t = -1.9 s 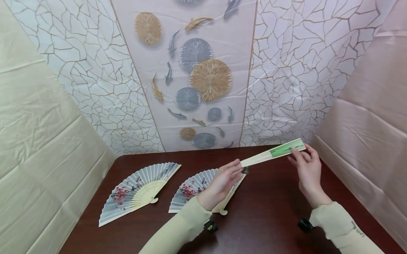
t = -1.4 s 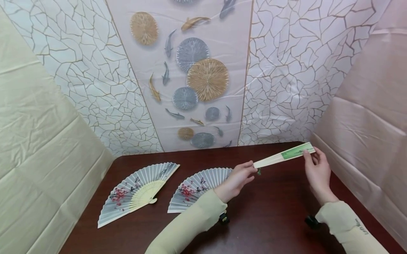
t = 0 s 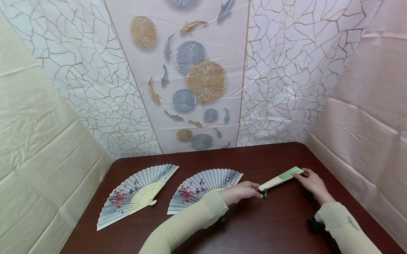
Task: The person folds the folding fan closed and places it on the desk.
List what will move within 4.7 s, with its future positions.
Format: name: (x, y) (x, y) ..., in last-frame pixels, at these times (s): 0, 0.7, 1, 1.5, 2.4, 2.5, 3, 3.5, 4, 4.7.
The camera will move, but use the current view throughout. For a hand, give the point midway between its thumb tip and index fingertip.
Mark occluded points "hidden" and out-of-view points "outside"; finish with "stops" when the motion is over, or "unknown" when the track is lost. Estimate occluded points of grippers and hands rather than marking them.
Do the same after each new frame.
left hand: (265, 190) (266, 193) (266, 194) (259, 184) (192, 155) (188, 155) (177, 168) (178, 180) (179, 184) (181, 185)
right hand: (302, 170) (302, 172) (302, 172) (304, 170) (284, 143) (280, 142) (257, 154) (246, 173) (242, 180) (241, 180)

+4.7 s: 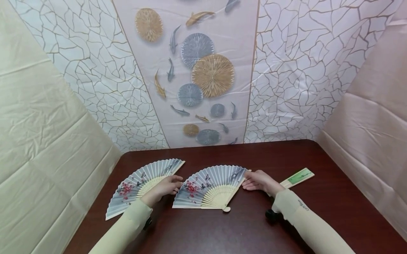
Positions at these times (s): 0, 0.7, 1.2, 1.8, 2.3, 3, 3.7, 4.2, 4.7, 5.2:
gray folding fan with red blossoms: (213, 186) (217, 177) (219, 167) (222, 140) (222, 130) (224, 127) (221, 124) (213, 124) stops
left hand: (187, 180) (187, 181) (188, 178) (181, 157) (176, 147) (177, 146) (176, 144) (184, 148) (187, 146) (184, 144)
right hand: (247, 177) (255, 166) (259, 160) (268, 140) (275, 137) (281, 138) (279, 138) (271, 140) (270, 140) (254, 139)

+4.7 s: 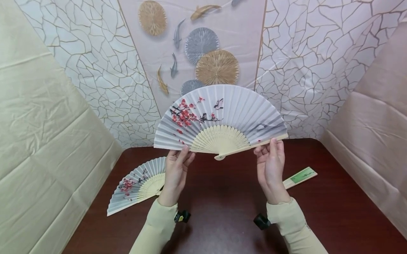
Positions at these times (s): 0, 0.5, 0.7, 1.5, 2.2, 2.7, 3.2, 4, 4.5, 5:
gray folding fan with red blossoms: (221, 123) (217, 123) (217, 120) (215, 121) (215, 128) (215, 130) (215, 128) (214, 135) (216, 140) (216, 140)
right hand: (275, 139) (259, 137) (254, 137) (254, 136) (254, 136) (253, 136) (253, 135) (247, 139) (245, 140) (243, 141)

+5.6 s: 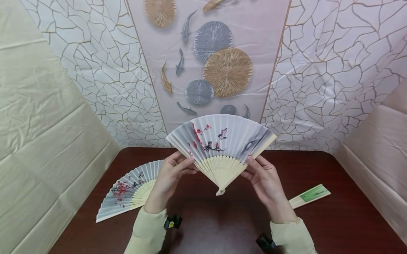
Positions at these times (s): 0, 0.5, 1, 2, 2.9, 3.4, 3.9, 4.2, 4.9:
gray folding fan with red blossoms: (221, 152) (220, 156) (219, 157) (219, 163) (218, 167) (218, 169) (218, 172) (218, 172) (218, 176)
left hand: (198, 154) (200, 155) (200, 156) (203, 157) (208, 159) (210, 160) (212, 163) (213, 163) (215, 166)
right hand: (251, 155) (248, 157) (246, 157) (241, 158) (236, 162) (235, 163) (233, 165) (232, 166) (229, 166)

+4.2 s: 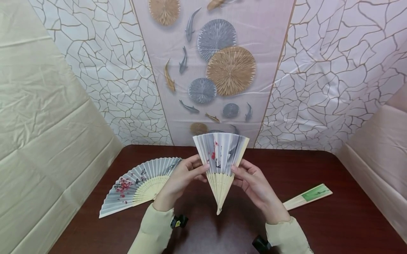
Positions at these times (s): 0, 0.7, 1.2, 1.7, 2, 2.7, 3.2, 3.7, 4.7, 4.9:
gray folding fan with red blossoms: (220, 170) (220, 174) (220, 175) (220, 177) stops
left hand: (215, 161) (217, 164) (218, 165) (220, 167) (221, 170) (222, 171) (222, 172) (223, 172) stops
right hand: (234, 164) (231, 164) (230, 166) (229, 167) stops

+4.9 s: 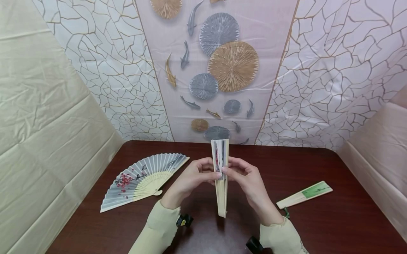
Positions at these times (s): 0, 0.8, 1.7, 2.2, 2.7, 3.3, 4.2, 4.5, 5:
gray folding fan with red blossoms: (221, 176) (227, 168) (245, 156) (241, 163) (241, 166) (237, 172) (233, 179) stops
left hand: (225, 171) (227, 172) (224, 176) (222, 176) (221, 175) (220, 179) stops
right hand: (227, 163) (235, 159) (259, 150) (260, 155) (266, 156) (264, 161) (258, 168) stops

